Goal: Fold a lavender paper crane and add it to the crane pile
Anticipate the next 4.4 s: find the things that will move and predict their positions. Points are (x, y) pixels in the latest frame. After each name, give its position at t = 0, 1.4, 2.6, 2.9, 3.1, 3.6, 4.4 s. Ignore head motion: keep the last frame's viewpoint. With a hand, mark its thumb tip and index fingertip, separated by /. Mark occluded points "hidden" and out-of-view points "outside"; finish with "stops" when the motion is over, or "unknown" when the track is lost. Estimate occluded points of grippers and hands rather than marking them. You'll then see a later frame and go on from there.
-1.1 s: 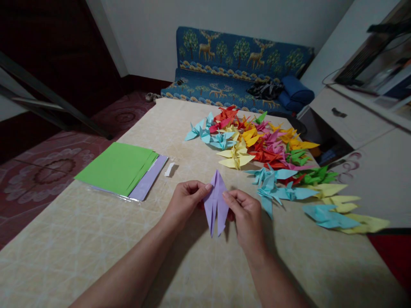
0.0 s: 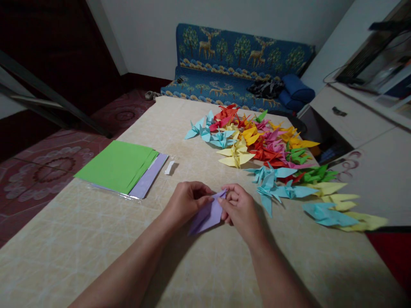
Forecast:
left hand: (214, 197)/(214, 196) (201, 271)/(205, 228) (193, 227)/(200, 224) (197, 226)/(201, 222) (199, 223)/(202, 221) (197, 218)/(200, 222) (200, 221)/(200, 224)
right hand: (219, 198)/(222, 190) (204, 220)/(223, 181) (214, 228)/(209, 215) (211, 225)/(205, 221) (211, 223)/(206, 224) (214, 218)/(212, 224) (211, 219)/(212, 225)

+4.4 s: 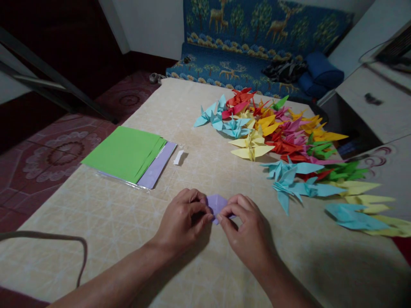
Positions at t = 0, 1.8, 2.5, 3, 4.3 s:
lavender folded paper crane: (216, 206) (205, 216) (216, 225) (213, 224) (215, 222)
left hand: (212, 215)/(212, 218) (210, 208)/(208, 196) (207, 242)/(212, 238) (205, 238)/(210, 236) (205, 228)/(207, 232)

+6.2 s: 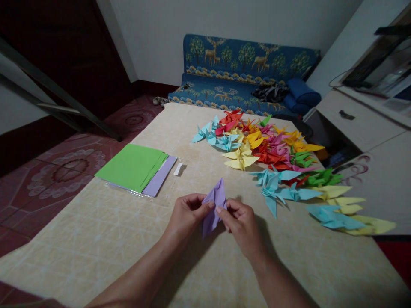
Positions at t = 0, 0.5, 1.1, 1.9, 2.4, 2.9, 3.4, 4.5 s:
lavender folded paper crane: (215, 206) (218, 198) (218, 208) (206, 214) (206, 212) (205, 211) (206, 211) (208, 208)
left hand: (219, 204)/(215, 204) (216, 205)/(214, 206) (206, 207)/(211, 208) (199, 223)/(204, 219) (200, 220)/(203, 221) (199, 218)/(200, 220) (199, 218)/(198, 220) (203, 205)/(195, 197)
right hand: (217, 208)/(224, 219) (214, 209)/(215, 215) (244, 211)/(227, 200) (212, 226)/(209, 223) (211, 222)/(208, 225) (214, 218)/(214, 225) (214, 217)/(215, 222) (201, 213)/(202, 211)

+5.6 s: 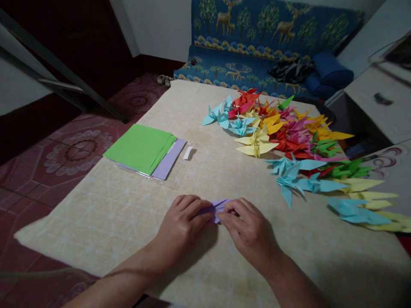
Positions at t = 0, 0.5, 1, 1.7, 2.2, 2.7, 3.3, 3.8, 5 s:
lavender folded paper crane: (217, 209) (215, 207) (214, 207) (215, 208) (219, 188) (228, 191) (229, 190) (234, 188) (233, 174)
left hand: (211, 221)/(216, 218) (211, 215)/(216, 217) (210, 213)/(211, 218) (202, 214)/(211, 207) (208, 195)/(199, 179) (237, 188)/(227, 188) (232, 185)/(219, 173) (235, 187)/(227, 186) (231, 195)/(241, 188)
right hand: (224, 217)/(215, 217) (223, 213)/(218, 218) (223, 209)/(222, 217) (221, 212)/(219, 202) (220, 195)/(226, 201) (234, 187)/(233, 190) (234, 185)/(234, 181) unknown

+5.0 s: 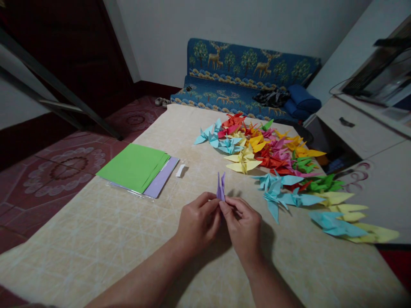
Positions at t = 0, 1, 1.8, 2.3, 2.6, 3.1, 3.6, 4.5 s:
lavender folded paper crane: (222, 191) (222, 203) (222, 202) (224, 203) (223, 203) (220, 205) (218, 198) (216, 193)
left hand: (220, 211)/(229, 204) (221, 198)/(219, 205) (222, 201)/(222, 206) (223, 201)/(217, 196) (225, 203)/(216, 196) (224, 205)/(215, 203) (223, 204)/(219, 203) (218, 197)/(207, 195)
right hand: (222, 203)/(220, 200) (226, 202)/(225, 202) (226, 201)/(227, 204) (226, 200)/(227, 203) (226, 200)/(225, 203) (225, 204)/(223, 204) (226, 204)/(224, 206) (219, 209)/(211, 204)

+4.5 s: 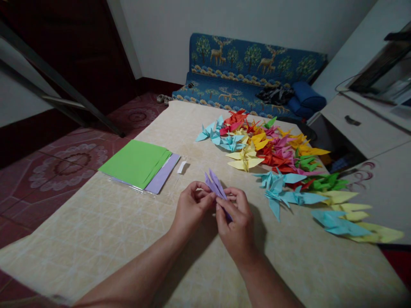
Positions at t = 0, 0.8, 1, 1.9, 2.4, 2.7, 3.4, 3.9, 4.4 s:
lavender folded paper crane: (217, 190) (222, 199) (221, 197) (221, 202) (221, 213) (222, 211) (229, 207) (225, 207) (226, 211)
left hand: (219, 193)/(209, 191) (222, 199)/(210, 192) (222, 200)/(210, 190) (225, 198)/(223, 201) (224, 195)/(217, 206) (222, 194)/(210, 187) (226, 198)/(226, 200) (228, 203)/(220, 199) (226, 204)/(222, 202)
right hand: (221, 206)/(212, 200) (225, 198)/(232, 191) (227, 199)/(228, 200) (222, 198)/(224, 200) (222, 201)/(223, 208) (226, 199)/(227, 196) (230, 199)/(230, 204) (226, 200)/(228, 196) (225, 200)/(228, 201)

